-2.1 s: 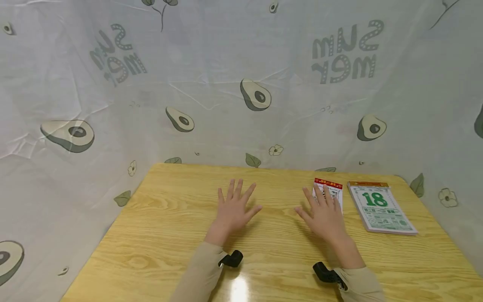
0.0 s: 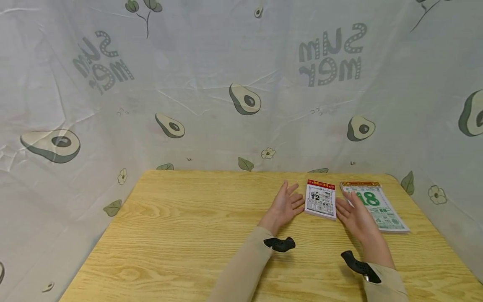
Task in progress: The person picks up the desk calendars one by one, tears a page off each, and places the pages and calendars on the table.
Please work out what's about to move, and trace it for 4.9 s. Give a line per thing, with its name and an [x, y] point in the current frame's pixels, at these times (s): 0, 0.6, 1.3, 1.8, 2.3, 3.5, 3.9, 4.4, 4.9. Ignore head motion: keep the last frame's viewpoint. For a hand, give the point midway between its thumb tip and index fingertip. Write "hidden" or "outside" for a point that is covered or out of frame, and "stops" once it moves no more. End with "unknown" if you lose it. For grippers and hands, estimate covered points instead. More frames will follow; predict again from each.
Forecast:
small red-topped tear-off calendar: [321, 200] [321, 200] [323, 199] [323, 201] [322, 201] [316, 197] [312, 196] [301, 193] [287, 193]
left hand: [297, 183] [297, 183] [298, 183] [298, 185] [306, 187] [307, 186] [305, 186] [294, 183] [279, 182]
right hand: [353, 191] [353, 192] [354, 192] [355, 193] [355, 193] [351, 187] [348, 184] [336, 181] [321, 180]

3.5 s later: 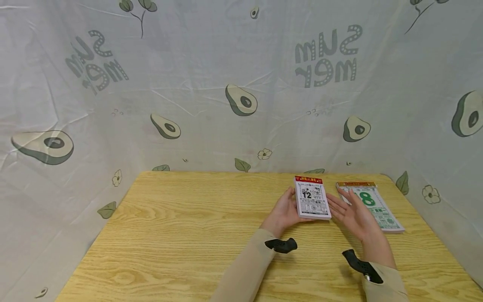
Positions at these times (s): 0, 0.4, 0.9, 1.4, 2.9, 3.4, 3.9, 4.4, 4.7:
small red-topped tear-off calendar: [312, 198] [308, 196] [298, 193] [284, 193] [264, 195] [260, 191] [263, 193] stops
left hand: [304, 187] [302, 187] [290, 184] [275, 182] [256, 185] [252, 182] [255, 183] stops
right hand: [347, 188] [344, 184] [332, 181] [317, 181] [291, 189] [274, 200] [262, 215] stops

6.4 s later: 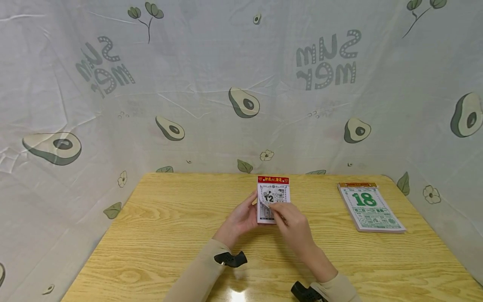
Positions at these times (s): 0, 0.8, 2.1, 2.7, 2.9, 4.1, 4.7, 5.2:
white calendar page numbered 12: [274, 198] [277, 196] [283, 200] [284, 199] [284, 198] [288, 194] stops
right hand: [275, 210] [289, 199] [299, 197] [298, 196] [300, 195] [304, 192] stops

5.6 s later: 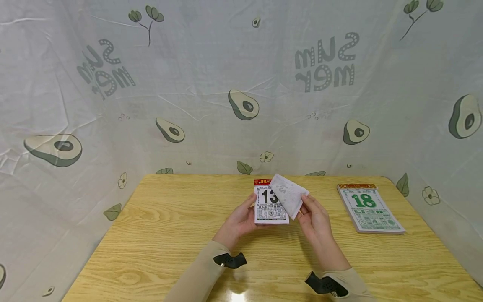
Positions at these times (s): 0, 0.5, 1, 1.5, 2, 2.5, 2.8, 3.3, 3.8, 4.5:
small red-topped tear-off calendar: [271, 202] [271, 202] [270, 201] [269, 200] [268, 199] [267, 199] [266, 199] [266, 198] stops
white calendar page numbered 12: [289, 195] [291, 194] [292, 193] [295, 192] [298, 191] [298, 190] [300, 189] [302, 189] [302, 187] [308, 187]
right hand: [307, 193] [308, 193] [311, 192] [314, 191] [317, 190] [319, 190] [321, 189] [322, 188] [323, 188] [329, 188]

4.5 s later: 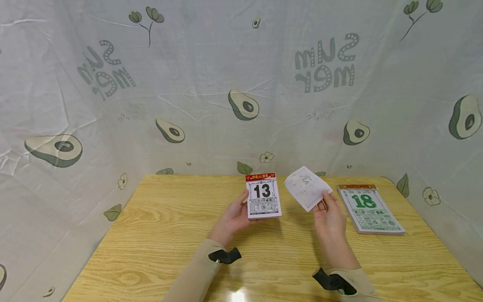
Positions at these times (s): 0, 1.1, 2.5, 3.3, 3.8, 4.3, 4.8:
small red-topped tear-off calendar: [263, 196] [252, 192] [214, 192] [200, 204] [196, 204] stops
white calendar page numbered 12: [308, 188] [313, 193] [282, 188] [249, 183] [239, 186] [226, 198] [226, 204]
left hand: [256, 189] [246, 185] [206, 184] [196, 198] [192, 198] [190, 200] [187, 199]
right hand: [329, 188] [330, 188] [291, 187] [257, 192] [243, 194] [234, 201] [229, 212]

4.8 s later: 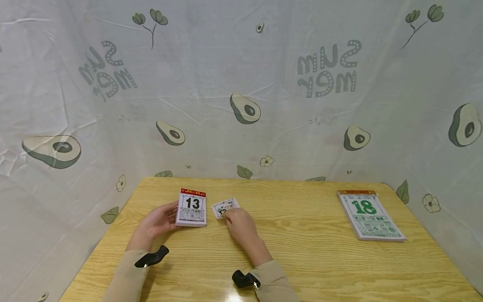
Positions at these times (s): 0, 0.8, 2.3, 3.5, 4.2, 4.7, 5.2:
left hand: [187, 202] [176, 201] [167, 198] [158, 187] [167, 182] [187, 183] [215, 182]

